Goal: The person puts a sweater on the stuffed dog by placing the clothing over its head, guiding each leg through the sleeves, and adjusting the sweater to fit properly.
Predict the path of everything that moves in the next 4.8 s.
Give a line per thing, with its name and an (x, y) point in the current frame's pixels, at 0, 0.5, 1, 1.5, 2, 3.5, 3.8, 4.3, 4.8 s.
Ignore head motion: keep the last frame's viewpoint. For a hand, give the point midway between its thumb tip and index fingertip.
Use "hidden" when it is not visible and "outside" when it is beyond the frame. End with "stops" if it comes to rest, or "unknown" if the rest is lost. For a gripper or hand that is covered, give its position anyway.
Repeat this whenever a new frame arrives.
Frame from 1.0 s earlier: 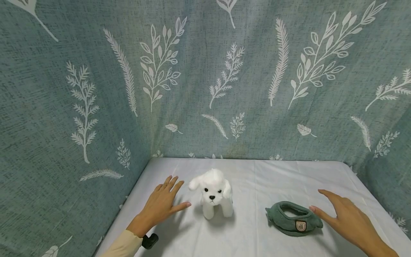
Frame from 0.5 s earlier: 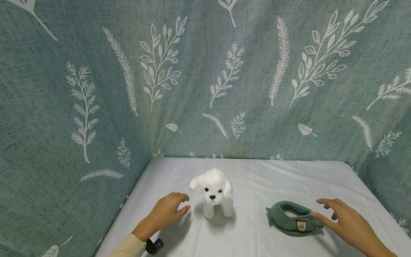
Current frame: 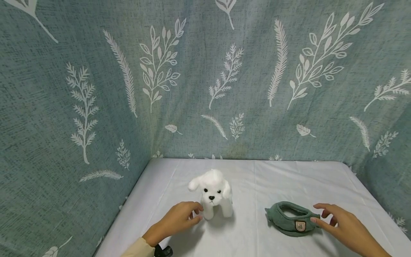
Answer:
left hand: (198, 214) (215, 220) (235, 225) (256, 220) (273, 217) (279, 216) stops
right hand: (305, 211) (304, 214) (304, 216) (303, 216) (303, 218) (296, 217) stops

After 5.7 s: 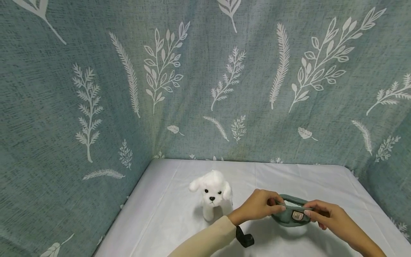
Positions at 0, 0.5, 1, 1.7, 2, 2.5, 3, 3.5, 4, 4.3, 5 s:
small green sweater with patch: (292, 211) (291, 206) (285, 197) (278, 189) (272, 186) (262, 181) (250, 176) (239, 174) (229, 175) (221, 176) (214, 182)
left hand: (279, 206) (277, 200) (272, 192) (264, 184) (259, 181) (249, 175) (240, 170) (228, 168) (217, 169) (210, 169) (201, 175)
right hand: (297, 208) (297, 201) (292, 194) (284, 185) (279, 182) (269, 178) (258, 175) (246, 173) (234, 175) (227, 176) (219, 178)

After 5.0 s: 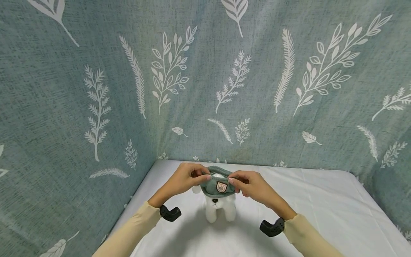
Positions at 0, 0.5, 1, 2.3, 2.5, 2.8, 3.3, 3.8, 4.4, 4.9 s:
white stuffed dog: (219, 201) (219, 201) (219, 201) (221, 194) (220, 195) (222, 195) (223, 193) stops
small green sweater with patch: (218, 183) (217, 188) (216, 190) (220, 196) (219, 200) (221, 201) (222, 199) (224, 200) stops
left hand: (205, 176) (205, 180) (206, 181) (205, 186) (205, 189) (206, 188) (209, 187) stops
right hand: (223, 179) (219, 183) (217, 181) (223, 185) (222, 186) (225, 186) (226, 186) stops

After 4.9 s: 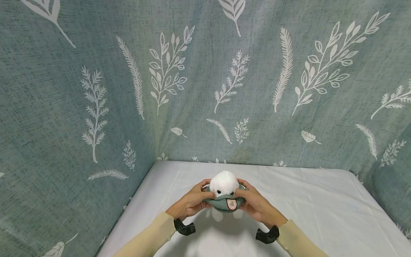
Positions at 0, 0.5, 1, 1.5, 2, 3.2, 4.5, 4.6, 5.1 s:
white stuffed dog: (225, 192) (225, 194) (226, 193) (227, 193) (227, 196) (227, 196) (231, 194) (232, 194) (234, 200)
small green sweater with patch: (225, 201) (226, 204) (227, 202) (227, 204) (227, 206) (229, 207) (232, 198) (232, 196) (234, 193)
left hand: (211, 188) (213, 190) (213, 188) (215, 190) (214, 190) (215, 191) (222, 186) (222, 186) (224, 188)
right hand: (228, 186) (228, 188) (229, 186) (230, 189) (229, 189) (230, 193) (232, 188) (233, 188) (236, 189)

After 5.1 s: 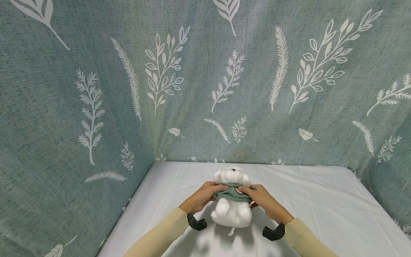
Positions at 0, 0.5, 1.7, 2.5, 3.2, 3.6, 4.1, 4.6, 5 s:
white stuffed dog: (232, 199) (233, 202) (234, 202) (235, 205) (234, 206) (232, 209) stops
small green sweater with patch: (232, 192) (233, 189) (234, 187) (242, 187) (243, 188) (244, 192) (244, 193) stops
left hand: (223, 188) (225, 187) (220, 182) (238, 199) (237, 198) (233, 197) (235, 189) (237, 194) (237, 195)
right hand: (234, 189) (235, 187) (241, 186) (243, 193) (246, 190) (243, 198) (249, 192) (247, 193) (243, 191)

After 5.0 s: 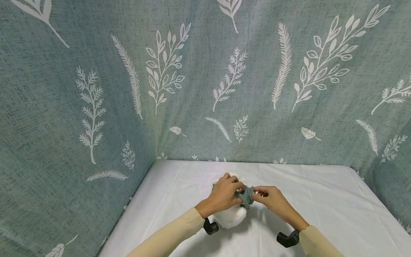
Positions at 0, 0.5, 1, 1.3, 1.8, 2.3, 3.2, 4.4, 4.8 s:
small green sweater with patch: (246, 196) (246, 197) (246, 198) (241, 199) (240, 200) (241, 199) (242, 199) (234, 190) (233, 188)
left hand: (239, 195) (240, 196) (236, 196) (228, 198) (236, 195) (231, 197) (235, 194) (217, 195) (219, 192)
right hand: (245, 191) (244, 194) (245, 200) (247, 197) (247, 197) (250, 202) (245, 201) (231, 193) (227, 194)

